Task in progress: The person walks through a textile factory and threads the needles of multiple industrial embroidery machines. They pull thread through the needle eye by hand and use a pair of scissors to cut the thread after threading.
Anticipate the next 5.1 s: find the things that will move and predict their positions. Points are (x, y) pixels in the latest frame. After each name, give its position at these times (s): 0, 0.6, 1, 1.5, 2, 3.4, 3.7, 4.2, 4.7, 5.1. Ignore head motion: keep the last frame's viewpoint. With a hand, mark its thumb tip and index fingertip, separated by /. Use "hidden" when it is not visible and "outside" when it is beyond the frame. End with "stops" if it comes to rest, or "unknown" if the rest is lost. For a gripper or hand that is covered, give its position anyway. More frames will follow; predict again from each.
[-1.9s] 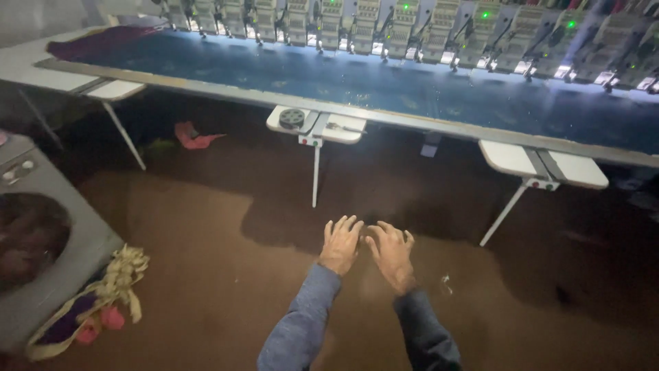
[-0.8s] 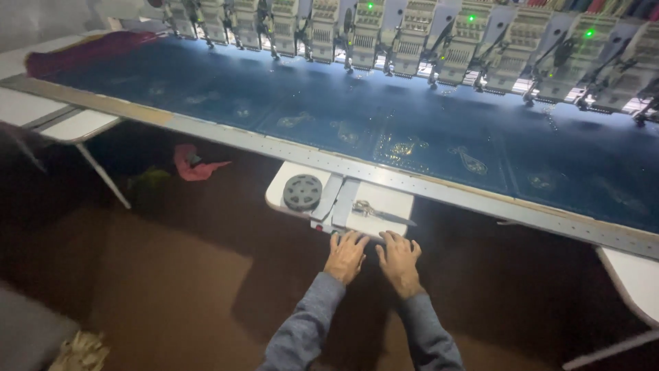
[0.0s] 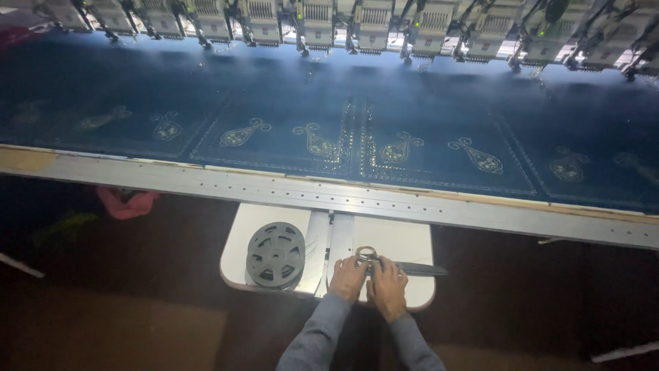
small dark-handled screwdriver: hidden hidden hidden (371, 274) (440, 318) hidden hidden hidden hidden hidden
left hand: (357, 282)/(368, 264) (350, 284)/(357, 262) (343, 277)/(349, 270) (363, 279)/(364, 272) (426, 317)/(430, 306) unknown
right hand: (371, 282)/(371, 261) (372, 279)/(370, 266) (370, 288)/(360, 263) (375, 282)/(371, 273) (442, 326)/(443, 311) unknown

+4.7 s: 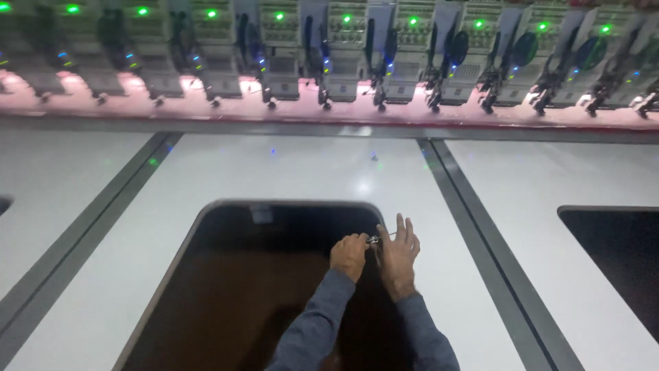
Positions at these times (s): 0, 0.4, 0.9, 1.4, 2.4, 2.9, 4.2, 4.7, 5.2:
small dark-handled screwdriver: (376, 240) (380, 170) (389, 120) (387, 114) (393, 118) stops
left hand: (368, 244)/(366, 240) (375, 177)/(374, 179) (380, 138)/(381, 138) (380, 129)/(380, 134) (387, 99)/(389, 101) (375, 80)/(384, 85) (388, 117)/(390, 109) (385, 120)/(388, 113) (385, 123)/(389, 113)
right hand: (372, 246)/(378, 227) (378, 170)/(399, 144) (383, 120)/(388, 116) (384, 114)/(384, 113) (391, 118)/(390, 117) stops

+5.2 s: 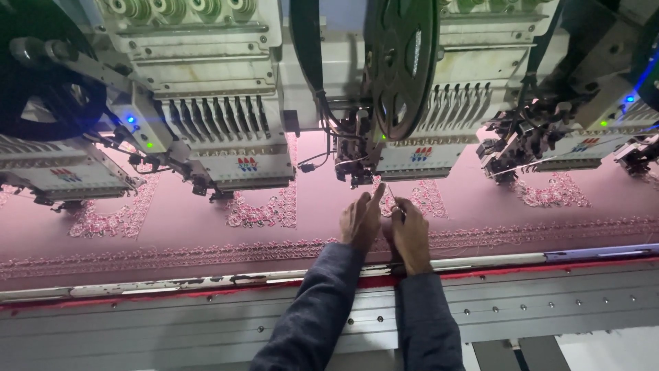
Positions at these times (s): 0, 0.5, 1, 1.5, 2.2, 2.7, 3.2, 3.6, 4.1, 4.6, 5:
small dark-handled screwdriver: (397, 206) (396, 208) (390, 201) (384, 197) (385, 197) (389, 212) (385, 199) (384, 197) (384, 199) (385, 203) (386, 209)
left hand: (375, 208)/(384, 188) (374, 209)/(381, 194) (376, 201)/(383, 189) (370, 197)/(378, 185) (368, 201)/(378, 190) (366, 199)/(380, 191) (364, 200)/(378, 193) (365, 198)/(378, 192) (366, 199)/(379, 193) (370, 194)/(381, 187) (371, 196)/(382, 186)
right hand: (393, 210)/(393, 202) (392, 210)/(388, 200) (394, 206)/(387, 197) (388, 205)/(383, 191) (381, 200)/(383, 187) (386, 201)/(381, 187) (381, 208)/(381, 190) (385, 201)/(386, 190) (381, 213)/(382, 187) (385, 199)/(384, 190) (382, 206)/(380, 194)

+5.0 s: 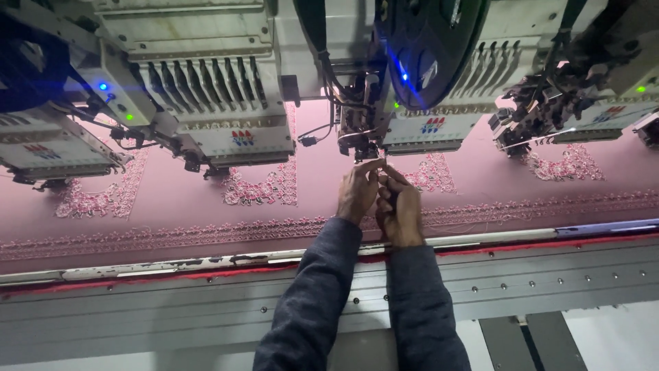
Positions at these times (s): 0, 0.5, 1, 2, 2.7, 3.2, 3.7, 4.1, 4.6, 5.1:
small dark-handled screwdriver: (391, 185) (391, 181) (390, 175) (393, 183) (390, 171) (438, 190) hidden hidden hidden hidden
left hand: (374, 172)/(386, 161) (377, 170)/(388, 159) (385, 177)/(388, 163) (370, 175)/(381, 162) (374, 183)/(388, 170) (374, 186)/(383, 187) (375, 185)/(383, 183) (379, 190)/(383, 183) (384, 190)/(383, 184) (381, 190)/(384, 189)
right hand: (388, 182)/(384, 169) (394, 180)/(388, 165) (384, 186)/(384, 164) (391, 176)/(386, 161) (387, 169)/(386, 171) (399, 200)/(418, 185) (393, 191)/(377, 183) (391, 190)/(380, 160) (391, 194)/(382, 183) (405, 198)/(397, 177)

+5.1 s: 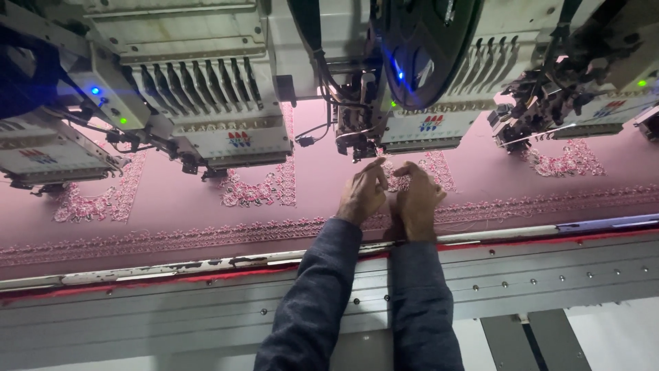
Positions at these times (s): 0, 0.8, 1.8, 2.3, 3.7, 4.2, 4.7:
thin machine needle: hidden (377, 160) (390, 182) (389, 242) outside outside outside
left hand: (380, 189)/(384, 188) (384, 186)/(386, 184) (380, 210)/(391, 203) (376, 272)/(387, 253) outside outside outside
right hand: (405, 197)/(396, 175) (387, 186)/(381, 166) (388, 182)/(392, 176) (391, 247)/(395, 239) outside outside outside

